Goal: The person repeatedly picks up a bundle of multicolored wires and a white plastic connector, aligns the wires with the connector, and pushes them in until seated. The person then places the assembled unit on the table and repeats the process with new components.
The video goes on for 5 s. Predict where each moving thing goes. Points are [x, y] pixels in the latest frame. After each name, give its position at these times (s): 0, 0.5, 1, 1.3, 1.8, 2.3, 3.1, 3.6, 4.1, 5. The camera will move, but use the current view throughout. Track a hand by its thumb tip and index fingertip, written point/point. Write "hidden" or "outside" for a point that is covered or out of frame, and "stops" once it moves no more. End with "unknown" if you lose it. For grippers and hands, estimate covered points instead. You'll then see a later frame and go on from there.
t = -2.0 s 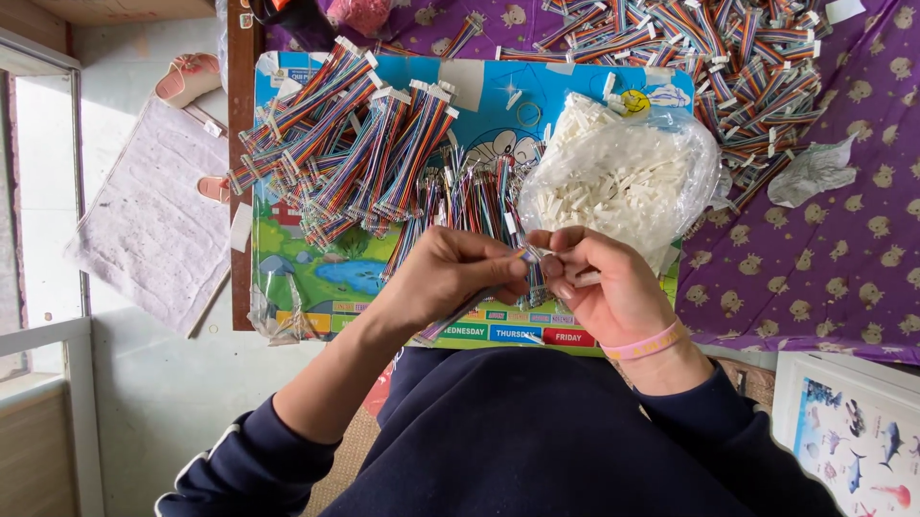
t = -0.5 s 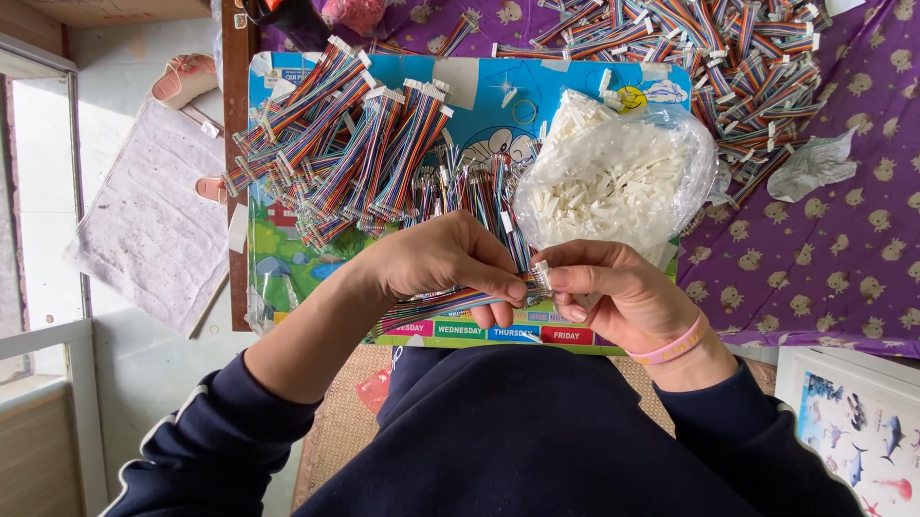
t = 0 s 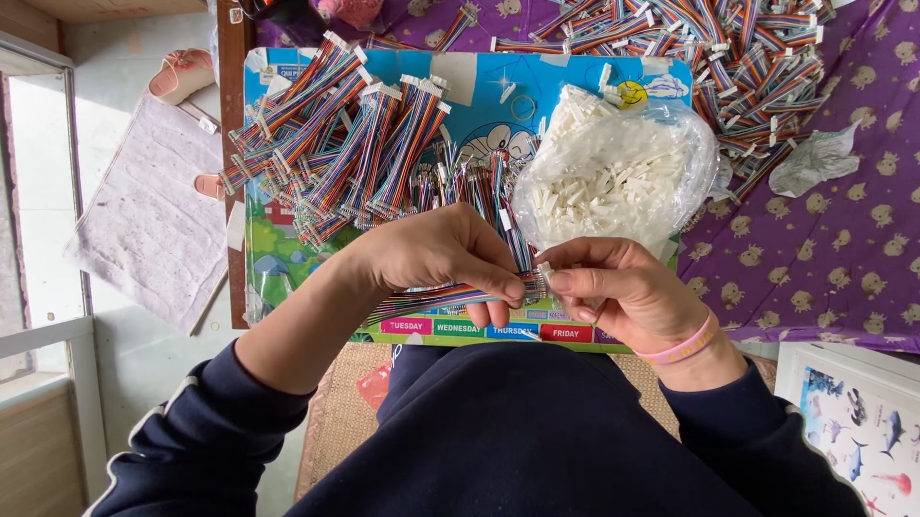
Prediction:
multicolored wire bundle: [454, 297] [452, 300] [448, 309] [444, 304] [458, 275] [465, 274] [450, 311] [461, 294] [418, 239] [351, 154]
white plastic connector: [546, 273] [542, 275] [528, 279] [528, 276] [534, 257] [533, 251] [533, 267] [533, 266] [491, 219] [416, 136]
left hand: [523, 302]/[526, 302] [527, 297]/[529, 300] [517, 298]/[514, 308] [515, 290]/[512, 308] [514, 266]/[507, 295] [503, 245]/[505, 259] [513, 262]/[497, 283] [510, 251]/[506, 265] [441, 154]/[443, 145] [523, 243]/[539, 258]
right hand: [559, 282]/[542, 263] [555, 281]/[538, 266] [525, 287]/[521, 279] [530, 283]/[528, 272] [536, 268]/[534, 258] [534, 259]/[532, 248] [538, 274]/[528, 261] [536, 271]/[529, 261] [548, 227]/[532, 221] [542, 255]/[544, 287]

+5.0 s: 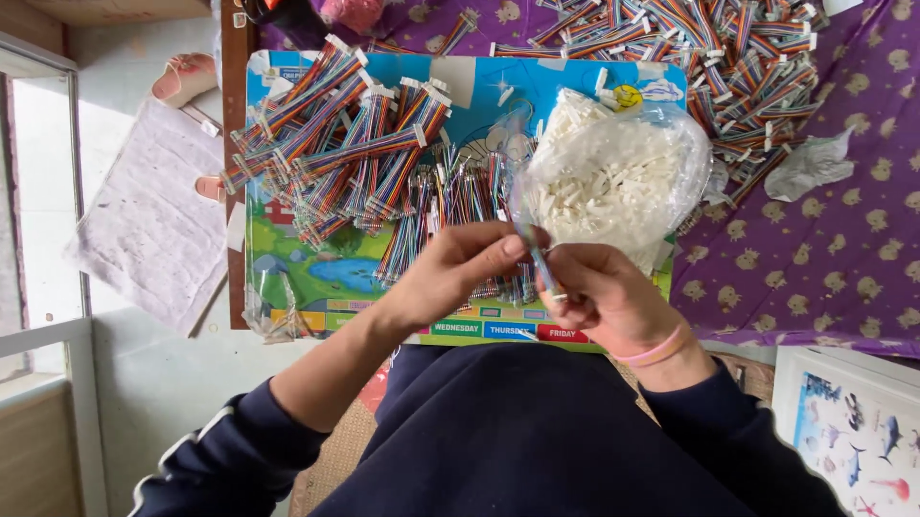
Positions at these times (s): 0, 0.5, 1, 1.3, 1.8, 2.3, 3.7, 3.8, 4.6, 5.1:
multicolored wire bundle: [532, 244] [521, 168] [532, 171] [499, 201] [506, 276] [498, 273] [494, 281] [492, 279] [477, 289] [477, 294]
left hand: [527, 241]/[542, 257] [556, 247]/[566, 266] [555, 224]/[556, 247] [478, 110]/[498, 120] [565, 242]/[563, 255] [552, 239]/[548, 250] [547, 246]/[549, 263] [546, 244]/[547, 261] [520, 265]/[524, 273] [528, 274]/[529, 282]
right hand: [546, 255]/[548, 287] [546, 264]/[543, 277] [544, 276]/[551, 295] [533, 285]/[544, 308] [560, 186]/[559, 243] [573, 211]/[551, 237] [559, 210]/[551, 250] [563, 205]/[548, 253] [563, 254]/[547, 234] [549, 274]/[535, 247]

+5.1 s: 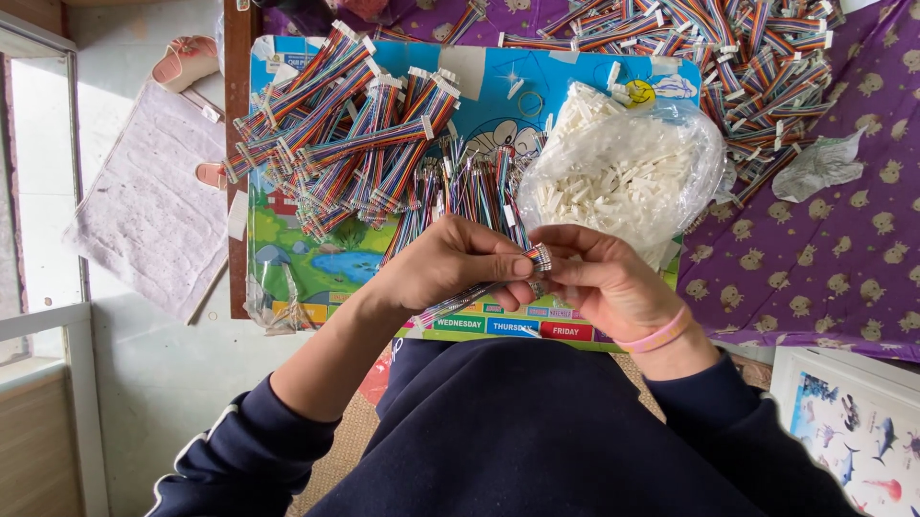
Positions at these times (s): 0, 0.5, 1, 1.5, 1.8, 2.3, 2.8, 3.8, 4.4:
left hand: [531, 272]/[532, 280] [537, 275]/[538, 284] [529, 288]/[532, 292] [529, 291]/[530, 293] [531, 288]/[531, 292] [532, 287]/[532, 291] [532, 278]/[528, 288] [520, 242]/[519, 264] [520, 245]/[510, 264]
right hand: [550, 271]/[536, 243] [546, 273]/[526, 250] [569, 270]/[549, 248] [568, 274]/[549, 252] [567, 273]/[551, 251] [560, 271]/[548, 253] [552, 268]/[544, 260] stops

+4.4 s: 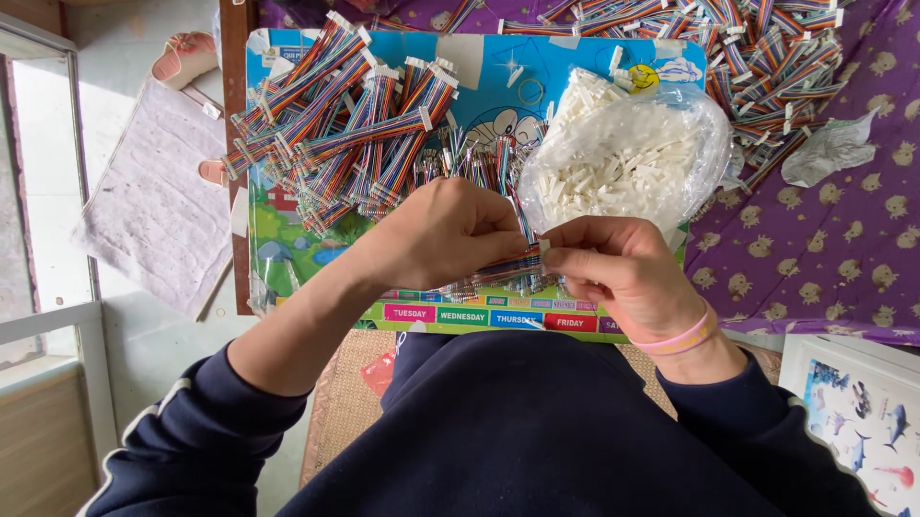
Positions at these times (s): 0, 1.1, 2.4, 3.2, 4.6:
multicolored wire bundle: [469, 273] [478, 250] [472, 247] [402, 120] [402, 120]
white plastic connector: [543, 253] [547, 234] [537, 231] [418, 52] [418, 52]
multicolored wire bundle: hidden hidden hidden [491, 194] [509, 275]
left hand: [519, 236]/[510, 256] [529, 255]/[522, 275] [513, 234]/[507, 257] [535, 258]/[525, 241] [561, 230]/[551, 248]
right hand: [546, 261]/[539, 249] [548, 242]/[546, 232] [538, 242]/[538, 235] [530, 256]/[522, 280] [579, 216]/[562, 247]

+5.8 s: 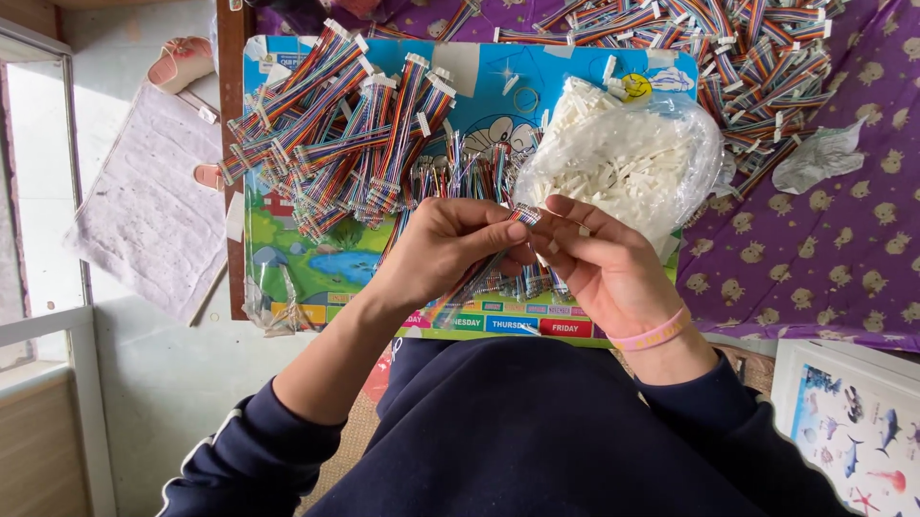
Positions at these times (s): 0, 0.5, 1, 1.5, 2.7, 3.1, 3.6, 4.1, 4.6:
multicolored wire bundle: [476, 273] [479, 292] [471, 296] [449, 297] [444, 304] [448, 311] [444, 312] [443, 300] [454, 285]
white plastic connector: hidden hidden hidden [533, 265] [533, 278] [535, 276] [524, 284] [524, 279] [529, 268]
left hand: [525, 230]/[526, 244] [533, 274]/[535, 280] [528, 286]/[532, 292] [518, 289]/[519, 291] [517, 296]/[516, 301] [523, 296]/[519, 304] [516, 302]/[512, 310] [515, 296]/[516, 299] [507, 279]/[503, 308]
right hand: [563, 237]/[551, 202] [547, 244]/[536, 204] [530, 254]/[515, 231] [549, 264]/[535, 251] [542, 283]/[532, 272] [545, 278]/[538, 274] [523, 293]/[522, 290] [527, 285]/[525, 276] [527, 276]/[524, 267]

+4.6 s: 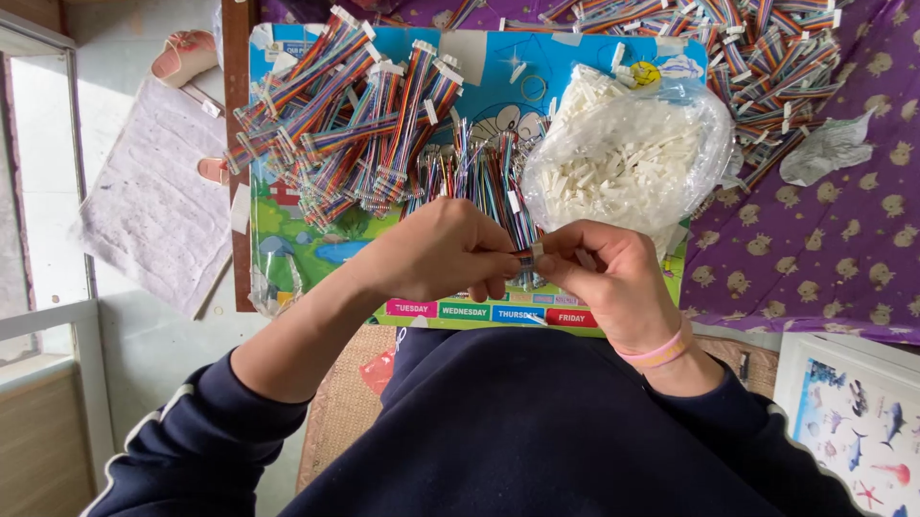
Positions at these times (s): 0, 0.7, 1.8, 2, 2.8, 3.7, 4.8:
multicolored wire bundle: [463, 269] [472, 254] [423, 162] stops
white plastic connector: [538, 253] [539, 233] [440, 98] stops
multicolored wire bundle: hidden hidden [504, 206] [510, 206] [529, 147] [511, 281] [495, 260]
left hand: [515, 264]/[511, 293] [525, 240]/[512, 267] [504, 245]/[489, 268] [496, 228]/[515, 250] [553, 223]/[570, 247] [563, 236]/[560, 251] [540, 219]/[543, 226]
right hand: [534, 262]/[531, 253] [538, 244]/[540, 237] [515, 254]/[510, 272] [531, 248]/[533, 267] [546, 256]/[551, 277] [561, 197]/[550, 206] [557, 201]/[547, 202]

